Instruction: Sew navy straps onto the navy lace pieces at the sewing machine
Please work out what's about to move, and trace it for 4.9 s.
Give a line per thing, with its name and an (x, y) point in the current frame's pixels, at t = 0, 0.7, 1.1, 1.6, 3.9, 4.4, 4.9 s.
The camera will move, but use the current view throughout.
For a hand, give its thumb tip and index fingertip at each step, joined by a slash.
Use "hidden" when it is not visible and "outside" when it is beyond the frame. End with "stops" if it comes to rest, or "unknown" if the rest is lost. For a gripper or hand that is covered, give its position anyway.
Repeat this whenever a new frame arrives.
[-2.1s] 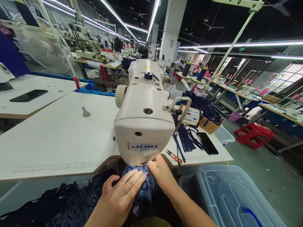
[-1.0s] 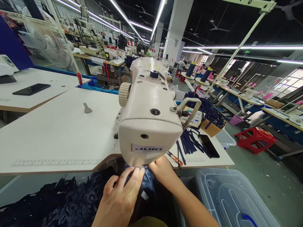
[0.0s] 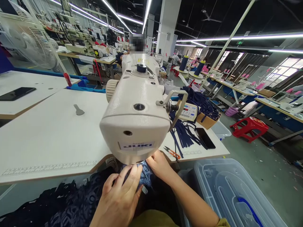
navy lace garment piece: (144, 177) (144, 185) (145, 185) (144, 185) hidden (142, 187) (136, 185)
navy strap: hidden hidden hidden hidden hidden (164, 147) (153, 152)
left hand: (141, 182)/(145, 168) (134, 187)/(143, 168) stops
right hand: (146, 154)/(146, 157) (147, 158)/(147, 157) (148, 157)/(145, 155) (148, 158)/(145, 157) (181, 140)/(182, 141) (160, 152)/(160, 154) (145, 161)/(146, 158)

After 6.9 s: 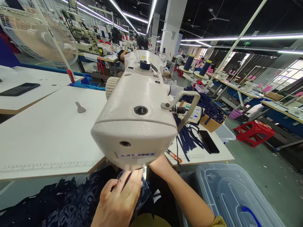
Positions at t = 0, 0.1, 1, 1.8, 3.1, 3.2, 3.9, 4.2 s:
navy lace garment piece: (143, 192) (144, 192) (141, 194) (144, 188) (144, 196) (144, 199) (132, 191) (143, 193)
left hand: (137, 185)/(145, 171) (138, 185)/(145, 171) (140, 186)/(142, 174) (142, 183)/(144, 172) (135, 188)/(146, 173) (136, 189)/(148, 174) (123, 194)/(128, 179) (135, 193)/(144, 177)

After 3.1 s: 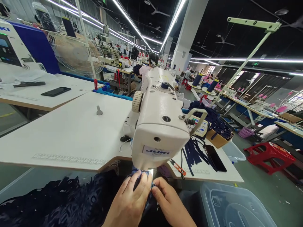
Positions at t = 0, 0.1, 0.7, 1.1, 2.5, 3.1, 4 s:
navy lace garment piece: (151, 199) (151, 201) (140, 191) (149, 196) (156, 182) (140, 182) (139, 176)
left hand: (143, 189)/(153, 177) (144, 190)/(155, 177) (133, 192)/(138, 179) (143, 194)/(151, 180) unknown
right hand: (153, 188)/(151, 193) (155, 189)/(152, 193) (146, 176)/(147, 176) (154, 174)/(155, 173) (177, 175)/(179, 181) (160, 175)/(160, 169) (154, 170)/(148, 173)

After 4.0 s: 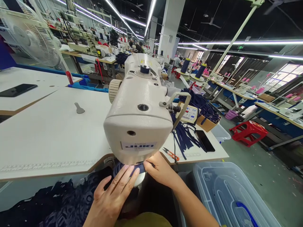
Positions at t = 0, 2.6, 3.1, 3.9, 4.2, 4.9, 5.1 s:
navy lace garment piece: (130, 172) (128, 172) (123, 202) (113, 211) (132, 215) (139, 208) (136, 208)
left hand: (122, 187)/(137, 173) (118, 175)/(118, 181) unknown
right hand: (146, 162)/(139, 167) (148, 162)/(146, 160) (179, 167)/(178, 171) (185, 156)/(186, 152) (148, 184)/(143, 181) (140, 180)/(139, 183) (141, 185)/(135, 181)

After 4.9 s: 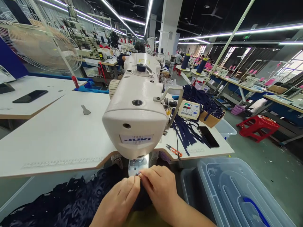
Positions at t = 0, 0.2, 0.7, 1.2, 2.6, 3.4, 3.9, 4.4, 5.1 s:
navy lace garment piece: (142, 199) (140, 198) (147, 190) (143, 203) (125, 188) (122, 186) (122, 181) (129, 174) (131, 169)
navy strap: hidden hidden hidden hidden (152, 175) (160, 183) (152, 168) (146, 162) hidden
left hand: (131, 192)/(139, 179) (134, 189)/(139, 178) (143, 190)/(144, 179) (144, 192)/(145, 196) (144, 194)/(146, 192) (141, 201)/(146, 189) (143, 187)/(144, 184) (139, 190)/(145, 179) (139, 178)/(145, 167)
right hand: (143, 173)/(142, 177) (143, 177)/(138, 174) (154, 168)/(150, 167) (147, 195)/(144, 193) (147, 186)/(147, 183) (151, 189)/(150, 193) (146, 178)/(145, 177) (144, 167)/(146, 159) unknown

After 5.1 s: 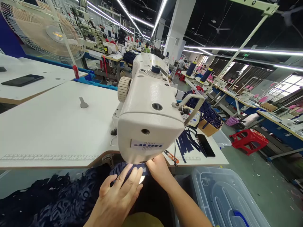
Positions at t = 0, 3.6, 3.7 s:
navy lace garment piece: (128, 173) (83, 201) (83, 202)
left hand: (136, 184)/(143, 172) (68, 213)/(67, 198) (71, 205)/(72, 193)

